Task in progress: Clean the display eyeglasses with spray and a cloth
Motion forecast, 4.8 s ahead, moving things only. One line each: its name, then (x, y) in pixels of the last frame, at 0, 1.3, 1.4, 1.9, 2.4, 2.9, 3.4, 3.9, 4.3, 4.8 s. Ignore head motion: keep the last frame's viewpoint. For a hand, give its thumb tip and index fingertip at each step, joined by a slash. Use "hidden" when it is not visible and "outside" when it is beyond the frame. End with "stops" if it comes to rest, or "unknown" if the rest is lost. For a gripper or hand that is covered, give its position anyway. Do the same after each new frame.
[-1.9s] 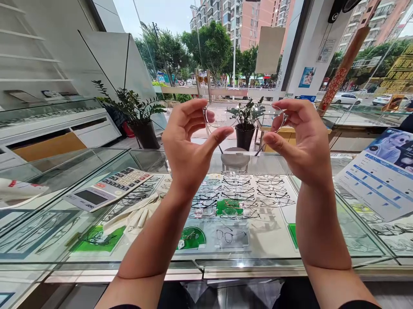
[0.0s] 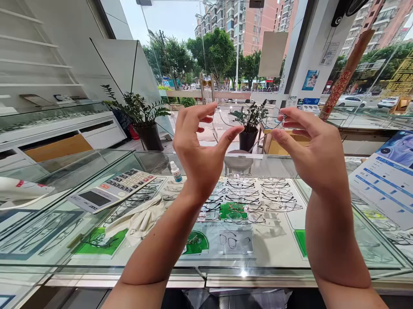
clear thin-framed eyeglasses: (249, 118) (250, 119) (251, 119) (253, 117) (258, 117) (260, 117) (258, 117) (251, 120) (249, 119) (253, 116)
left hand: (243, 130)/(219, 107) (247, 132)/(223, 110) (246, 131)/(223, 110) (245, 129)/(225, 109) (242, 129)/(226, 110) (244, 129)/(227, 112) (245, 130)/(225, 112) (244, 133)/(218, 109) (250, 136)/(219, 107) (243, 128)/(222, 107)
right hand: (270, 131)/(274, 112) (270, 132)/(273, 115) (270, 132)/(273, 115) (271, 132)/(277, 111) (274, 129)/(283, 106) (274, 128)/(283, 103) (273, 128)/(282, 105) (270, 133)/(274, 114) (270, 135)/(271, 117) (271, 131)/(278, 111)

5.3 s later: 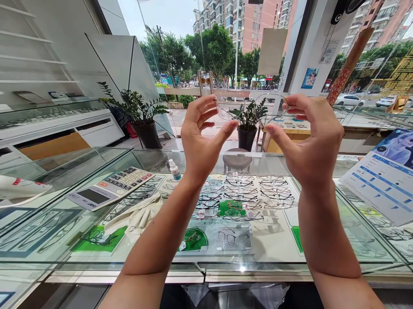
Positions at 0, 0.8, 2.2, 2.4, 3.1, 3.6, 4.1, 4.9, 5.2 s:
clear thin-framed eyeglasses: (250, 110) (241, 109) (247, 129) (247, 133) (251, 137) (295, 172) (303, 222) (297, 231) (292, 228)
left hand: (240, 125)/(217, 98) (233, 126)/(199, 98) (252, 142)/(244, 108) (253, 146)/(244, 107) (255, 148)/(242, 102) (251, 146)/(243, 136) (230, 227)/(226, 231) (219, 231)/(214, 236) (219, 230)/(214, 234)
right hand: (269, 125)/(276, 99) (269, 120)/(274, 99) (259, 132)/(258, 136) (257, 137)/(257, 140) (259, 138)/(261, 139) (298, 176)/(299, 175) (307, 222)/(314, 225) (299, 216)/(296, 219) (292, 213)/(291, 217)

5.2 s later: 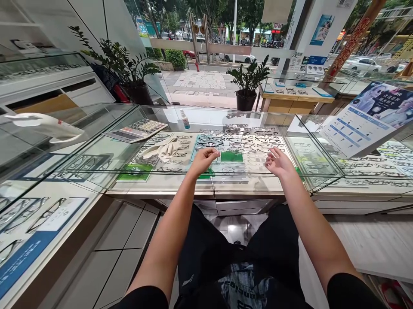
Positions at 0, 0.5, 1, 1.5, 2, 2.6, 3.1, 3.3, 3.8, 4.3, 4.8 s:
clear thin-framed eyeglasses: (271, 156) (279, 144) (271, 135) (261, 121) (245, 120) (244, 126) (243, 127) (244, 126) (245, 123) (237, 117) (243, 113)
left hand: (221, 152)/(217, 158) (221, 151)/(217, 157) (220, 150)/(216, 156) (225, 145)/(217, 153) (243, 133)/(240, 109) (244, 137)/(237, 124) (243, 138)/(240, 123) (244, 138)/(243, 124) (244, 134)/(239, 123) (234, 118)/(231, 114) (240, 124)/(237, 125)
right hand: (272, 147)/(271, 149) (287, 134)/(286, 133) (277, 128)/(277, 129) (271, 104)/(274, 108) (255, 95)/(257, 115) (253, 102)/(256, 121) (254, 102)/(256, 122) (256, 100)/(256, 124) (268, 95)/(260, 115) (247, 116)/(245, 115) (245, 112)/(245, 116)

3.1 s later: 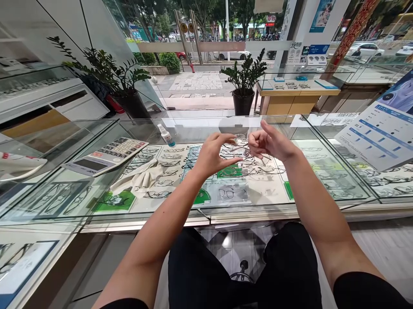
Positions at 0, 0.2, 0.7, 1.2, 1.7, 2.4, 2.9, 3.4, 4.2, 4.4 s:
clear thin-framed eyeglasses: (241, 147) (242, 147) (243, 143) (232, 135) (240, 129) (229, 140) (226, 134) (221, 135) (227, 142) (226, 143)
left hand: (243, 160)/(237, 141) (243, 160)/(241, 142) (242, 158)/(236, 141) (227, 139)/(224, 130) (236, 144)/(233, 143) (231, 142)/(229, 142) (220, 132)/(214, 135) (209, 127)/(204, 129) (224, 139)/(225, 140) (220, 136)/(222, 137)
right hand: (254, 114)/(258, 141) (257, 112)/(259, 144) (275, 104)/(264, 131) (245, 135)/(242, 131) (242, 130)/(243, 132) (233, 140)/(234, 144) (242, 129)/(244, 133) (245, 135)/(248, 135) (231, 149)/(229, 148) (230, 150)/(231, 150)

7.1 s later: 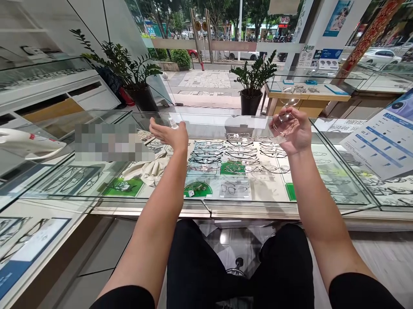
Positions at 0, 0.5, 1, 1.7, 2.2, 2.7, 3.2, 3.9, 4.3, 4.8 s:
clear thin-framed eyeglasses: (286, 113) (279, 117) (276, 124) (251, 128) (235, 139) (235, 136) (242, 128) (250, 126) stops
small spray bottle: (174, 124) (174, 128) (175, 121) (207, 130) (221, 140) (222, 141) (226, 148) (180, 126) (185, 128) (184, 128)
left hand: (181, 126)/(154, 118) (182, 129)/(168, 124) (188, 122)/(182, 118) (198, 106)/(212, 141) (228, 128)/(222, 152) (228, 131)/(222, 153) (240, 144)/(224, 159) (189, 128)/(185, 123) (190, 133)/(186, 127) (177, 124)/(166, 113)
right hand: (292, 108)/(282, 113) (287, 112)/(278, 116) (280, 113)/(277, 117) (245, 132)/(247, 136) (235, 145)/(236, 149) (238, 142)/(239, 145) (242, 134)/(244, 138) (251, 128)/(253, 130) stops

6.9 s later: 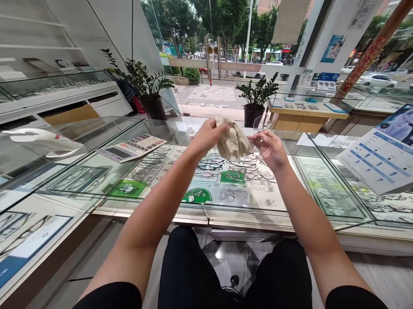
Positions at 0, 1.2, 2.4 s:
cream glove-shaped cleaning cloth: (232, 140) (247, 152) (248, 154)
left hand: (228, 129)/(228, 128) (256, 146)/(242, 146) (258, 153)/(255, 151)

